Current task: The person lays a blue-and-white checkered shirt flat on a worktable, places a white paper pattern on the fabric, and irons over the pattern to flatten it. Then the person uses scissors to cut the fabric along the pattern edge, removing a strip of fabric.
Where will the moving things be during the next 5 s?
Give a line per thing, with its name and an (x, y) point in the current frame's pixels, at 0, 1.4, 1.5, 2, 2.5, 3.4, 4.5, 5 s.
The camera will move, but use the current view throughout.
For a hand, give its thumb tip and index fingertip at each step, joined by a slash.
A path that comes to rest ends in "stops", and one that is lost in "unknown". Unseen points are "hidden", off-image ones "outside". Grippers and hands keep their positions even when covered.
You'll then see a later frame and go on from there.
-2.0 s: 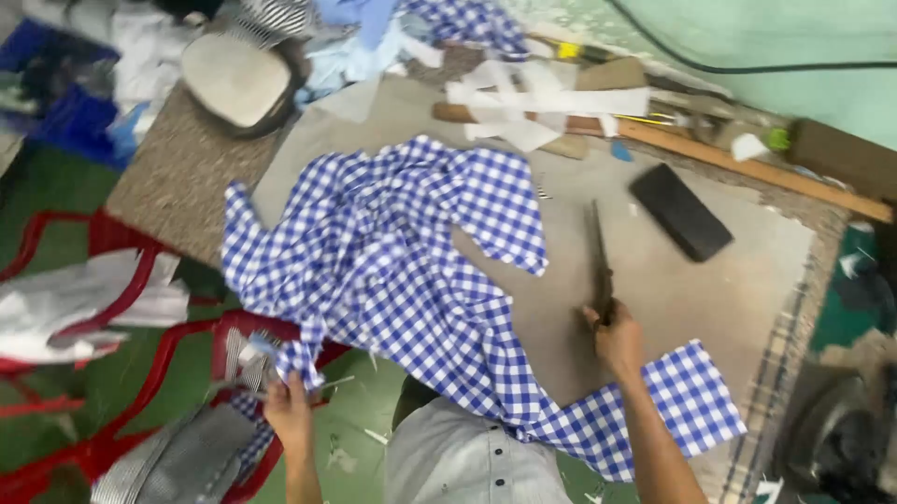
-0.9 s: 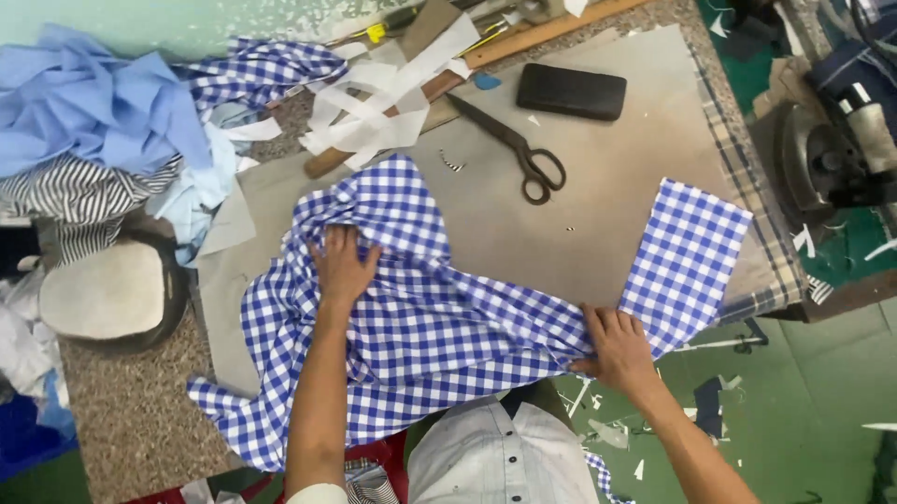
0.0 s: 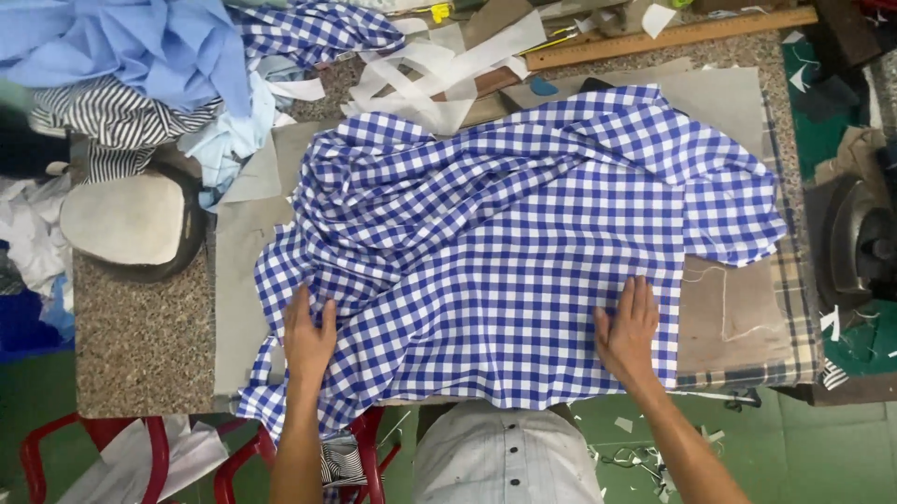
blue-and-white checkered shirt: (491, 266) (474, 284) (473, 281) (466, 248) (450, 246) (455, 266) (465, 263) (458, 268)
left hand: (332, 304)/(305, 286) (369, 287)/(346, 263) (363, 272)/(341, 255) (345, 193)/(320, 196) (281, 291)/(263, 281) (263, 323)/(239, 315) (392, 318)/(378, 289) (367, 450)/(353, 436)
right hand: (598, 309)/(627, 281) (533, 221)/(547, 193) (542, 202)/(557, 174) (550, 131)/(568, 109) (548, 248)/(564, 210) (600, 322)/(622, 286) (629, 364)/(650, 345) (603, 407)/(608, 382)

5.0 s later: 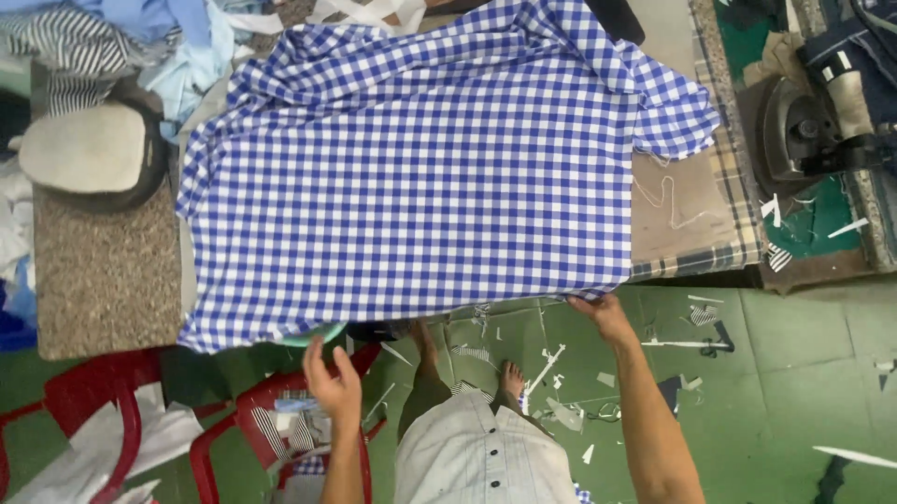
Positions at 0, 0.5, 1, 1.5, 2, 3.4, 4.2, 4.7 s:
blue-and-white checkered shirt: (421, 182) (429, 196) (430, 188) (423, 178) (425, 175) (424, 162) (436, 164) (454, 159)
left hand: (336, 349)/(322, 337) (399, 325)/(415, 326) (230, 343)/(237, 341) (224, 361)/(234, 365) (363, 247)/(325, 229) (291, 246)/(250, 247) (330, 178)/(290, 171) (336, 136)/(302, 129)
right hand: (568, 300)/(573, 284) (605, 320)/(601, 324) (608, 320)/(601, 310) (604, 311)/(601, 316) (627, 175)/(633, 161) (586, 125)/(602, 93) (537, 103)/(537, 69) (590, 60)/(607, 25)

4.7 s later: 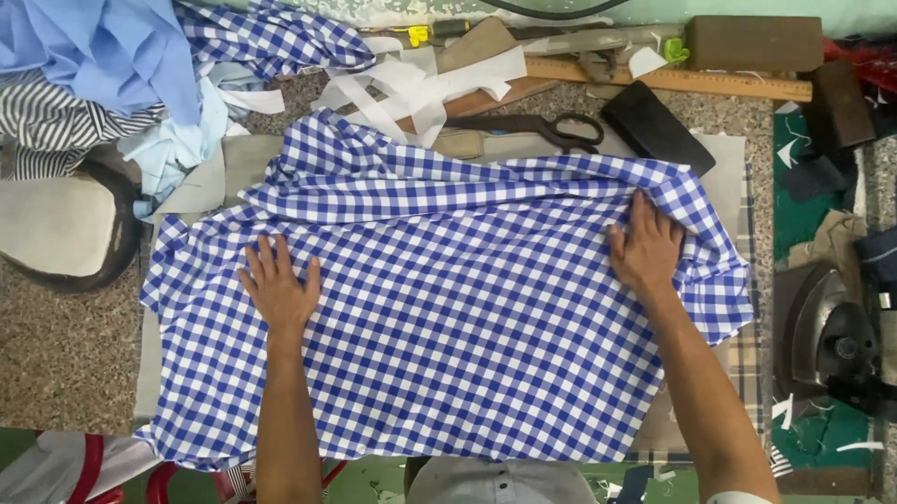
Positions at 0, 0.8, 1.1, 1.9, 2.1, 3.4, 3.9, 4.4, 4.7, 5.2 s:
blue-and-white checkered shirt: (442, 301) (422, 318) (412, 324) (424, 321) stops
long white paper pattern strip: (392, 92) (392, 92) (392, 92) (392, 92) (392, 92) (448, 322) (411, 392) (426, 342) (423, 339) (420, 369)
left hand: (315, 259)/(279, 240) (128, 457)/(104, 478) (281, 400)/(240, 379) (415, 374)/(407, 335) (267, 351)/(247, 325) (413, 415)/(469, 413) (334, 348)/(349, 334) (218, 382)/(230, 369) (238, 394)/(233, 402) (224, 401)/(226, 405)
right hand: (612, 226)/(639, 189) (579, 400)/(600, 364) (503, 387)/(512, 354) (492, 375)/(496, 344) (537, 305)/(551, 282) (474, 426)/(476, 421) (523, 489)/(514, 475) (616, 335)/(619, 304) (600, 298)/(607, 273) (609, 348)/(619, 322)

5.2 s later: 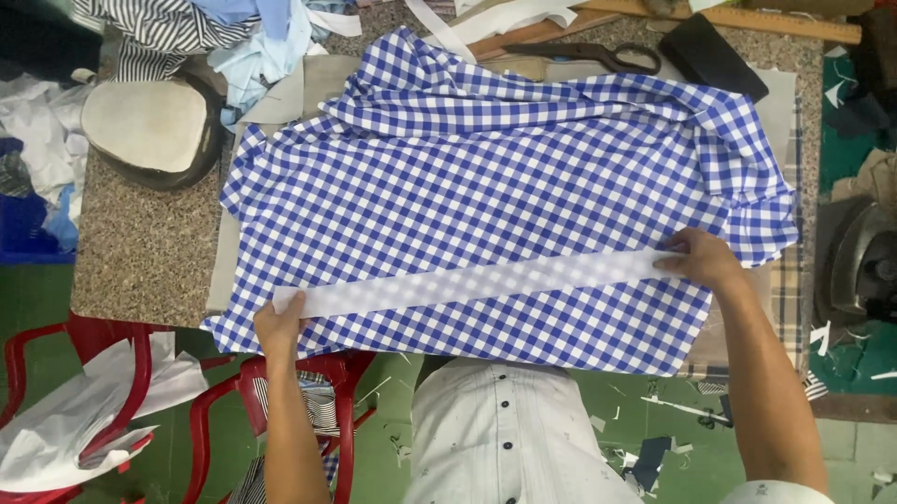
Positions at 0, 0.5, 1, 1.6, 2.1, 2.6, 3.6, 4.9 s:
blue-and-white checkered shirt: (484, 217) (484, 217) (484, 217) (484, 217) (496, 221) (511, 229) (575, 292) (520, 237)
left hand: (301, 292)/(299, 300) (289, 304)/(290, 310) (285, 307)/(283, 316) (282, 298)/(264, 295) (443, 290)/(414, 266) (606, 323)/(573, 299) (600, 410)/(592, 421) (402, 354)/(373, 349)
right hand: (660, 263)/(669, 244) (675, 243)/(693, 222) (662, 228)/(689, 211) (673, 222)/(691, 205) (747, 220)/(767, 191) (783, 222)/(794, 192) (674, 415)/(664, 387) (643, 296)/(650, 253)

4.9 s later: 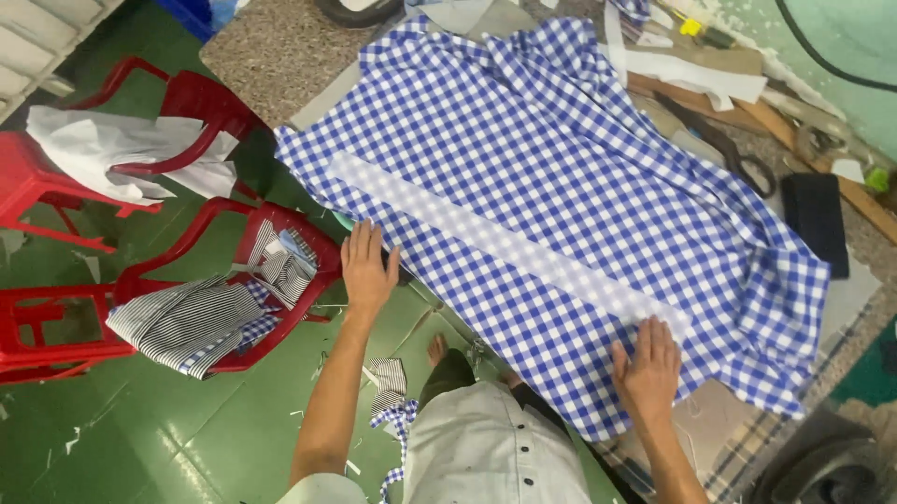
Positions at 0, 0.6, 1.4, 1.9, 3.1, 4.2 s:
blue-and-white checkered shirt: (554, 224) (540, 211) (548, 214) (550, 217) (530, 203) (530, 203)
metal steam iron with hose: (830, 476) (830, 476) hidden hidden (856, 493) (616, 284)
left hand: (396, 247)/(379, 227) (391, 202)/(372, 177) (403, 200)/(380, 163) (381, 180)/(367, 155) (622, 357)/(617, 307) (572, 289)/(574, 247)
right hand: (614, 345)/(645, 319) (615, 318)/(645, 297) (617, 322)/(653, 301) (643, 320)/(671, 302) outside (623, 251)/(641, 270)

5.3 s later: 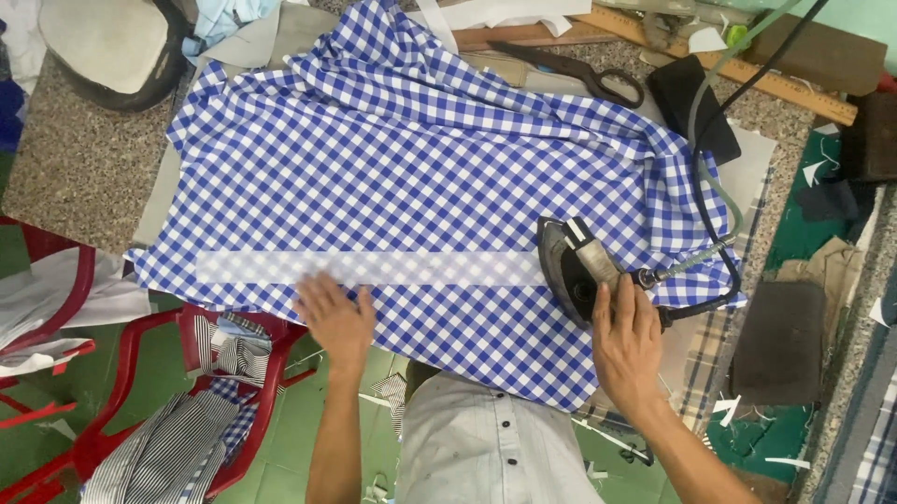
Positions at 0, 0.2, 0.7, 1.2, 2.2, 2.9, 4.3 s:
black rectangular block: (692, 111) (692, 111) (692, 111) (692, 111) (465, 197) (449, 174) (449, 174)
metal steam iron with hose: (582, 269) (578, 269) (593, 271) (611, 264) (611, 264) (609, 271) (519, 265)
left hand: (365, 288)/(322, 272) (396, 291)/(360, 261) (494, 292)/(470, 251) (485, 285)/(461, 248) (408, 296)/(374, 266) (447, 264)/(445, 221) (378, 286)/(352, 256)
right hand: (607, 313)/(604, 284) (574, 314)/(605, 260) (588, 254)/(615, 262) (622, 185)/(640, 160) (460, 227)/(438, 176) (612, 335)/(644, 282) (493, 285)/(512, 262)

